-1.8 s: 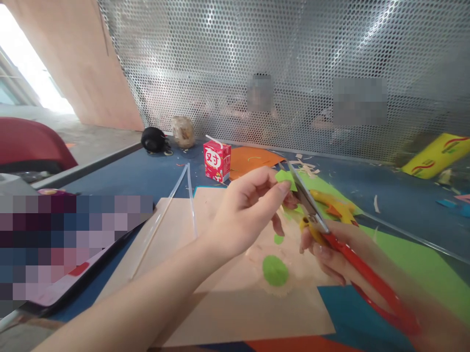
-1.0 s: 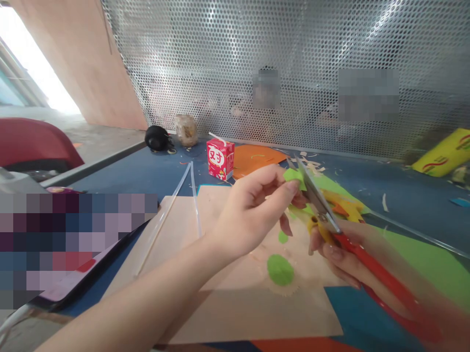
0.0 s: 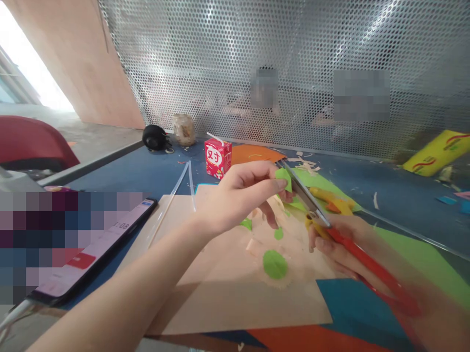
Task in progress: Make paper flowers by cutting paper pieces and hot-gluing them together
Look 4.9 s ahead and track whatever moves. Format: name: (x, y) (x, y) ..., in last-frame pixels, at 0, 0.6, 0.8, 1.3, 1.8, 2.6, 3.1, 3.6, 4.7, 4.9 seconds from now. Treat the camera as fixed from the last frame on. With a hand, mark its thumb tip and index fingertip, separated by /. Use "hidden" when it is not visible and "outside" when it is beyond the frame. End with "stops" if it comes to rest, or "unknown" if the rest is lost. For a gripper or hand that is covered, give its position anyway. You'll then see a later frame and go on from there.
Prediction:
scissors with red and yellow handles: (325, 224) (327, 205) (334, 197) (329, 226) (319, 224) (343, 244) stops
small green paper leaf: (283, 179) (275, 178) (271, 181) (268, 184) (266, 200) (273, 183) (298, 176) (293, 188) (290, 193) (290, 194)
peach paper flower with green center: (275, 264) (275, 264) (275, 264) (275, 264) (275, 264) (275, 264) (276, 264) (280, 222) (277, 215) (279, 217)
left hand: (288, 184)/(294, 198) (281, 183)/(281, 195) (271, 182)/(272, 195) (269, 189)/(269, 201) (263, 211)/(252, 219) (269, 187)/(272, 200) (271, 254)/(248, 241) (270, 211)/(268, 210) (286, 196)/(275, 197) (288, 197)/(277, 198)
right hand: (308, 233)/(318, 248) (307, 213)/(325, 225) (317, 200)/(331, 211) (324, 230)/(332, 239) (317, 233)/(317, 232) (278, 182)/(276, 183) (298, 183)/(296, 181) (294, 191)/(294, 191) (296, 199)/(287, 179) (291, 203)/(288, 176)

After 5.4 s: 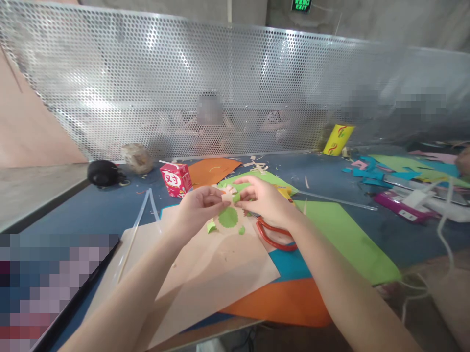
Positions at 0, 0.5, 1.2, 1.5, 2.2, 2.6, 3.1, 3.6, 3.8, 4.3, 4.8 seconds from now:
small green paper leaf: (236, 198) (235, 202) (240, 207) (242, 208) (243, 216) (242, 213) (243, 212) (244, 214) (243, 213) (242, 207) (237, 191)
peach paper flower with green center: (228, 217) (231, 220) (237, 221) (242, 225) (246, 236) (247, 238) (248, 238) (248, 238) (248, 238) (246, 232) (233, 211)
peach paper daisy with orange center: (219, 193) (219, 193) (219, 193) (219, 193) (218, 188) (218, 185) (211, 175) (209, 173) (210, 175) (216, 194) (210, 187)
left hand: (232, 202)/(226, 198) (231, 206)/(223, 207) (237, 210)/(232, 213) (237, 202)/(233, 211) unknown
right hand: (237, 205)/(233, 186) (240, 205)/(235, 190) (243, 211)/(234, 195) (243, 210)/(237, 197) (247, 220)/(237, 210) (248, 222)/(237, 212) (250, 222)/(238, 213) (250, 222)/(238, 213) (250, 222)/(238, 213) (246, 217)/(237, 206) (239, 198)/(236, 189)

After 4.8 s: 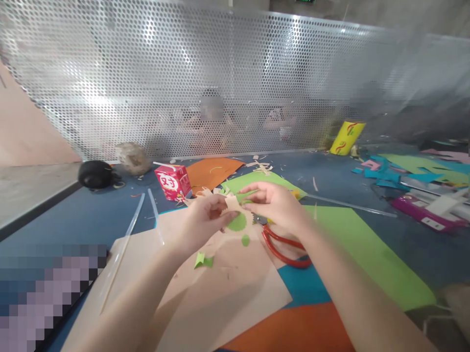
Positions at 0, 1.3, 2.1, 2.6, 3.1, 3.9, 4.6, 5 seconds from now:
small green paper leaf: (241, 198) (238, 207) (242, 205) stops
left hand: (239, 214)/(232, 215) (234, 212)/(236, 210) (242, 211)/(237, 208) (246, 215)/(240, 208) (244, 211)/(237, 203) (242, 209)/(236, 202) (240, 210)/(235, 217) (240, 209)/(235, 211)
right hand: (243, 206)/(240, 195) (252, 210)/(247, 192) (244, 209)/(243, 190) (249, 207)/(246, 189) (248, 205)/(246, 186) (246, 205)/(243, 187) (248, 209)/(244, 191) (247, 212)/(244, 191)

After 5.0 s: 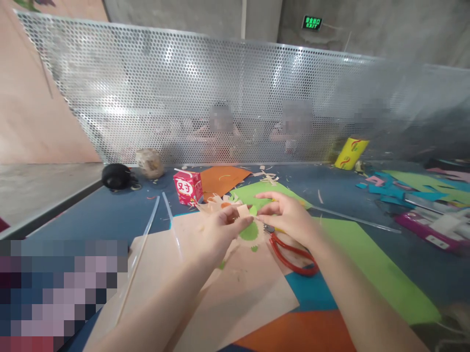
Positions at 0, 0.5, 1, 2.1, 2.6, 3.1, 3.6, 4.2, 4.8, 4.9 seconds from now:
small green paper leaf: (253, 210) (253, 210) (252, 213) hidden (237, 207) (222, 193) (225, 194) stops
peach paper flower with green center: (249, 231) (247, 232) (247, 235) (242, 244) (235, 242) stops
yellow hot glue gun: (303, 203) (303, 203) (303, 203) (294, 205) (289, 190) (279, 195) (273, 204) stops
left hand: (253, 215)/(246, 216) (254, 216)/(251, 205) (253, 223)/(249, 211) (240, 227)/(241, 227) (236, 215)/(235, 217) (222, 192)/(220, 194) (224, 193)/(223, 197) stops
right hand: (258, 218)/(255, 198) (256, 217)/(252, 205) (254, 220)/(249, 211) (292, 212)/(291, 211) (285, 205)/(281, 201) (267, 211)/(265, 212) (262, 221)/(266, 226) (262, 220)/(268, 228) stops

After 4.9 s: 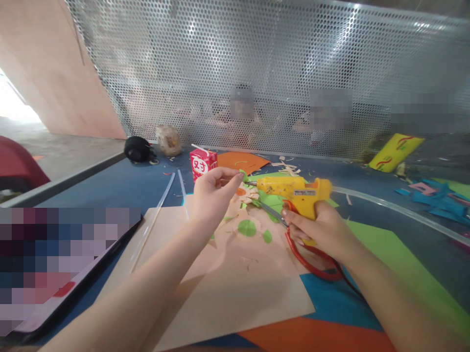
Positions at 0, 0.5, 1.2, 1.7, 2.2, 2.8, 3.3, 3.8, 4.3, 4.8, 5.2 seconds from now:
small green paper leaf: (244, 176) (244, 176) (244, 176) (250, 177) (264, 194) (260, 204) (281, 198) (284, 197) (284, 208) (277, 222) (275, 212)
peach paper flower with green center: (247, 228) (247, 228) (247, 228) (247, 228) (247, 228) (247, 228) (244, 228) (270, 229) (277, 238) (273, 225) (268, 224)
yellow hot glue gun: (300, 192) (301, 191) (303, 191) (313, 182) (323, 192) (333, 201) stops
left hand: (244, 175)/(242, 179) (243, 175)/(241, 179) (243, 176)/(242, 179) (252, 178)/(250, 183) (264, 197)/(264, 196) (257, 204)/(251, 190) (244, 218)/(235, 213) (266, 219)/(259, 209) (245, 243)/(289, 238) (250, 233)/(271, 231) (259, 222)/(255, 217)
right hand: (281, 210)/(291, 219) (281, 207)/(295, 221) (282, 207)/(294, 217) (298, 191)/(296, 194) unknown

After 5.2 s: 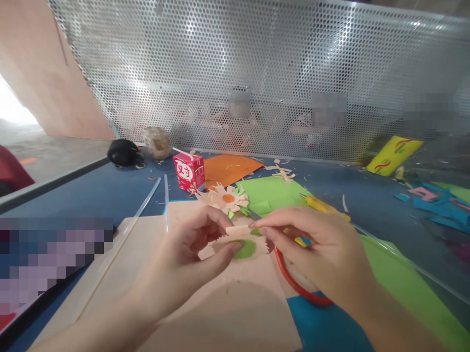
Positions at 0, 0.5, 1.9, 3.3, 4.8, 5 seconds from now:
small green paper leaf: (255, 231) (256, 230) (252, 221) (256, 222) stops
left hand: (237, 241)/(232, 235) (239, 242)/(231, 229) (240, 234)/(228, 226) (241, 232)/(230, 227) (250, 237)/(232, 237) (248, 235)/(233, 235)
right hand: (267, 228)/(255, 229) (265, 227)/(256, 231) (253, 234)/(248, 225) (252, 233)/(252, 242) (256, 231)/(250, 212) (255, 228)/(250, 212)

